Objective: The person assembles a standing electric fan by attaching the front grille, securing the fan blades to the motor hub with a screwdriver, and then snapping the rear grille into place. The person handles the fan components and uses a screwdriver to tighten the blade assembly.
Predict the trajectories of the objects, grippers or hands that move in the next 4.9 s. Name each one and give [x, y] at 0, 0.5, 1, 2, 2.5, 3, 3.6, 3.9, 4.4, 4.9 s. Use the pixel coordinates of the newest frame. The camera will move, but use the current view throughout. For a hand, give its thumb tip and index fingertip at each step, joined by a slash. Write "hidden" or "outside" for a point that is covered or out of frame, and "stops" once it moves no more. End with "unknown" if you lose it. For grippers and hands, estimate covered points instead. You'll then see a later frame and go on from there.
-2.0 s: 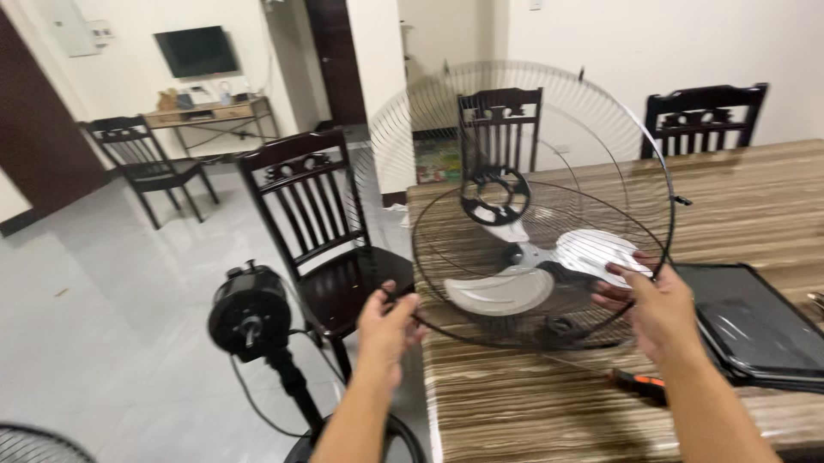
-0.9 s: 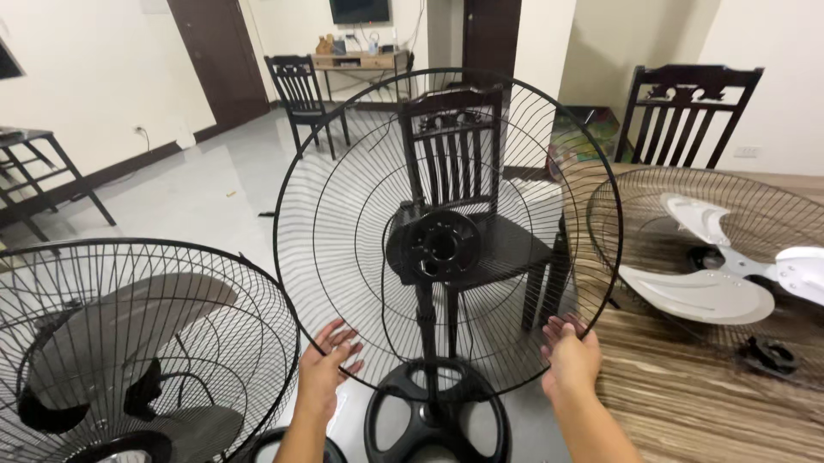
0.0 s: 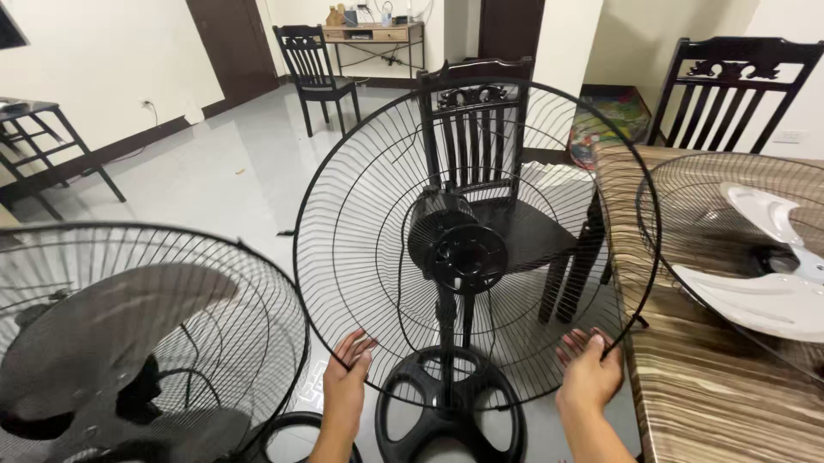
black wire rear fan grille: [469, 253] [463, 259] [461, 258] [448, 242] [448, 240] [448, 241] [446, 244] [451, 236] stops
left hand: [368, 356]/[361, 336] [363, 347]/[357, 330] [357, 348]/[351, 330] [348, 332]/[343, 316] [348, 330]/[342, 313] [347, 329]/[340, 314] [425, 370]/[397, 347] [454, 266]/[454, 238] [446, 250]/[449, 236] [457, 266]/[449, 214]
right hand: [599, 337]/[594, 330] [598, 349]/[593, 338] [586, 343]/[582, 334] [562, 316]/[555, 309] [557, 316]/[550, 311] [554, 312]/[546, 308] [552, 311]/[549, 309] [552, 312]/[547, 310] [558, 307]/[548, 305] [559, 306]/[550, 305]

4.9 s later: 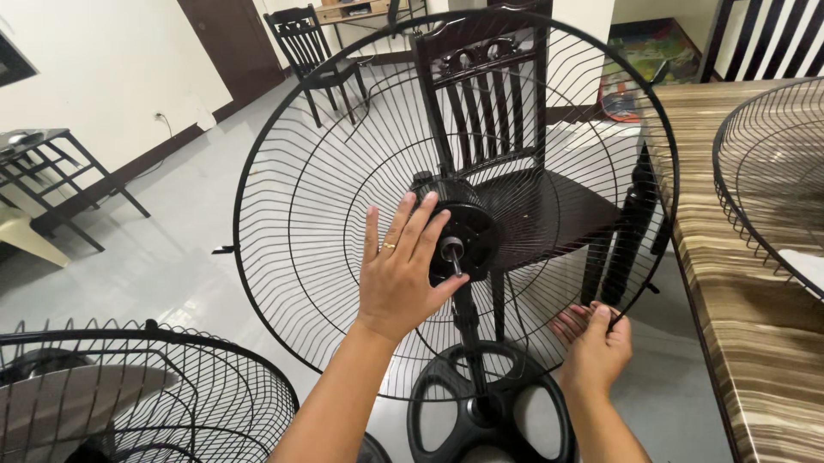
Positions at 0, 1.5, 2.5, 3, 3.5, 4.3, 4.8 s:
left hand: [463, 278]/[444, 214] [456, 268]/[433, 191] [456, 278]/[433, 182] [459, 276]/[435, 177] [458, 278]/[426, 177] [450, 263]/[436, 184] [432, 232]/[432, 175]
right hand: [605, 308]/[593, 307] [599, 306]/[586, 306] [599, 311]/[590, 308] [602, 308]/[591, 308] [604, 309]/[593, 309] [543, 335]/[517, 333] [487, 352]/[477, 347]

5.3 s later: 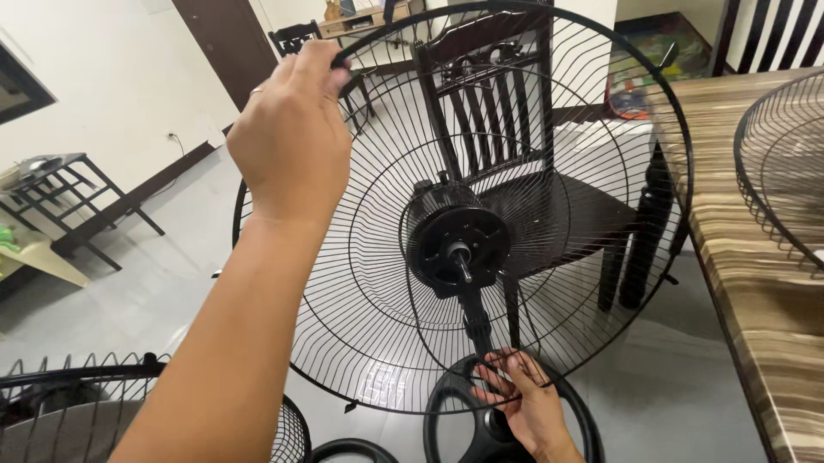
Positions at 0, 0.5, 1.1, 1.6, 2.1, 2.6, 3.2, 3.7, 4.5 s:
left hand: [337, 70]/[329, 53] [305, 103]/[312, 86] [313, 102]/[318, 85] [313, 101]/[309, 85] [319, 98]/[316, 85] [326, 91]/[327, 67] [322, 81]/[329, 58] [317, 93]/[332, 63] [325, 88]/[330, 58]
right hand: [513, 358]/[500, 355] [518, 365]/[514, 362] [526, 357]/[519, 363] [533, 353]/[529, 359] [528, 359]/[527, 365] [523, 357]/[519, 363] [523, 358]/[518, 362] [526, 361]/[525, 364] [519, 358]/[520, 361]

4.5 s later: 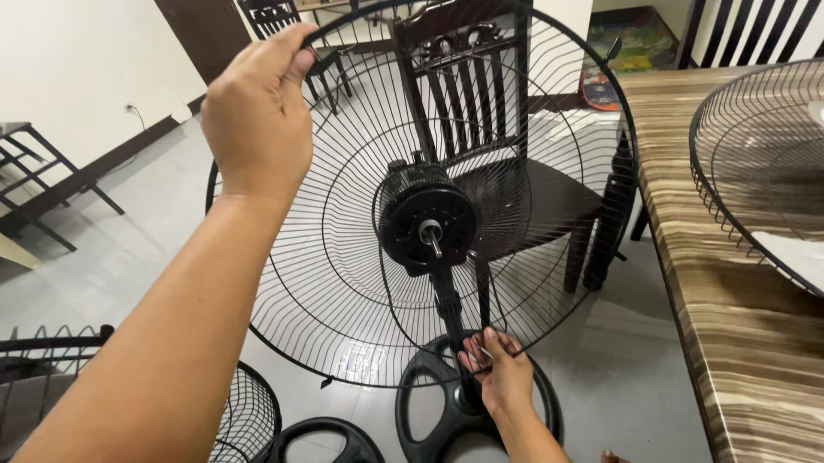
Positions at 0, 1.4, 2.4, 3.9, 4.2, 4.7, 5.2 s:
left hand: [302, 56]/[307, 25] [319, 43]/[324, 19] [447, 260]/[415, 182] [441, 259]/[414, 189] [445, 264]/[416, 194] [436, 256]/[410, 187] [443, 259]/[414, 178]

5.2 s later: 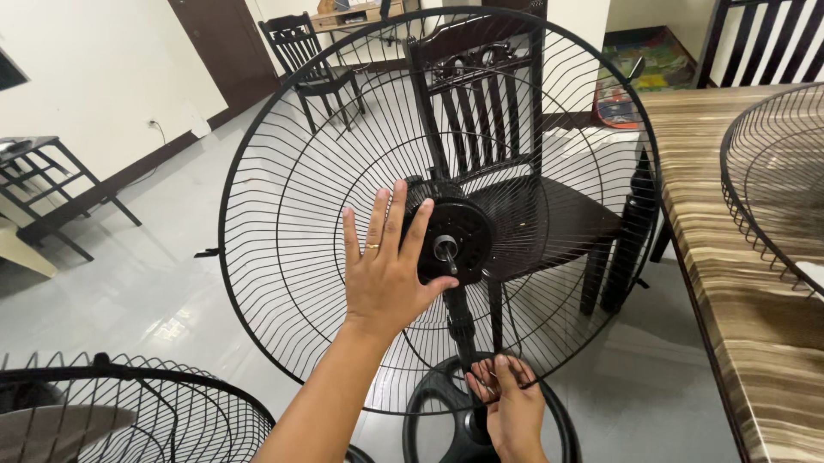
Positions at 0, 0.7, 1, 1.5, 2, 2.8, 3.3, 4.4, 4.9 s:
left hand: [456, 287]/[427, 202] [452, 282]/[425, 200] [449, 281]/[422, 197] [447, 281]/[423, 194] [444, 280]/[419, 189] [443, 281]/[428, 187] [446, 266]/[426, 185] [452, 285]/[419, 185] [454, 283]/[425, 185]
right hand: [502, 359]/[497, 359] [500, 358]/[496, 362] [495, 361]/[495, 363] [494, 358]/[494, 366] [491, 357]/[511, 356] [483, 362]/[496, 366] [482, 355]/[491, 362] [501, 363]/[513, 354] [500, 360]/[512, 353]

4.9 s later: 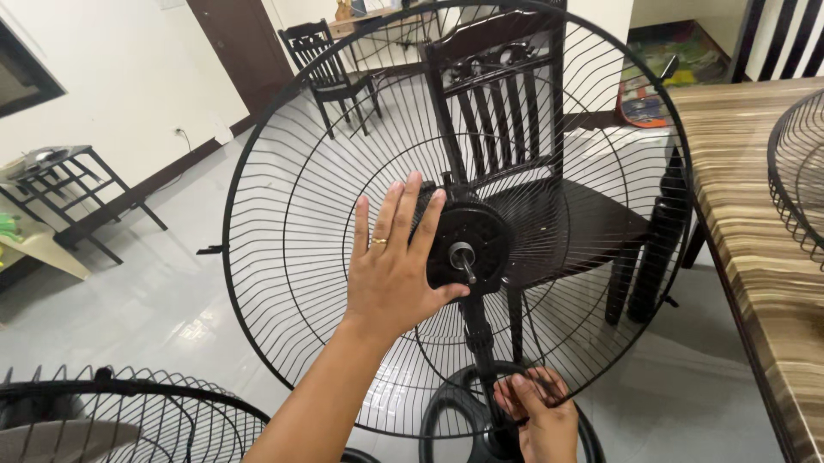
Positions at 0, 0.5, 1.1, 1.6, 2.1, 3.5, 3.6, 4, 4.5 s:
black plastic grille lock nut: hidden hidden hidden hidden hidden outside outside [519, 274] [472, 264]
left hand: [470, 297]/[439, 192] [466, 292]/[435, 187] [468, 297]/[430, 182] [469, 295]/[432, 182] [468, 293]/[431, 184] [462, 282]/[416, 202] unknown
right hand: [520, 376]/[533, 368] [514, 377]/[523, 370] [508, 375]/[518, 372] [509, 374]/[538, 369] [476, 297]/[504, 236] outside outside [507, 303]/[514, 246] [462, 282]/[469, 241]

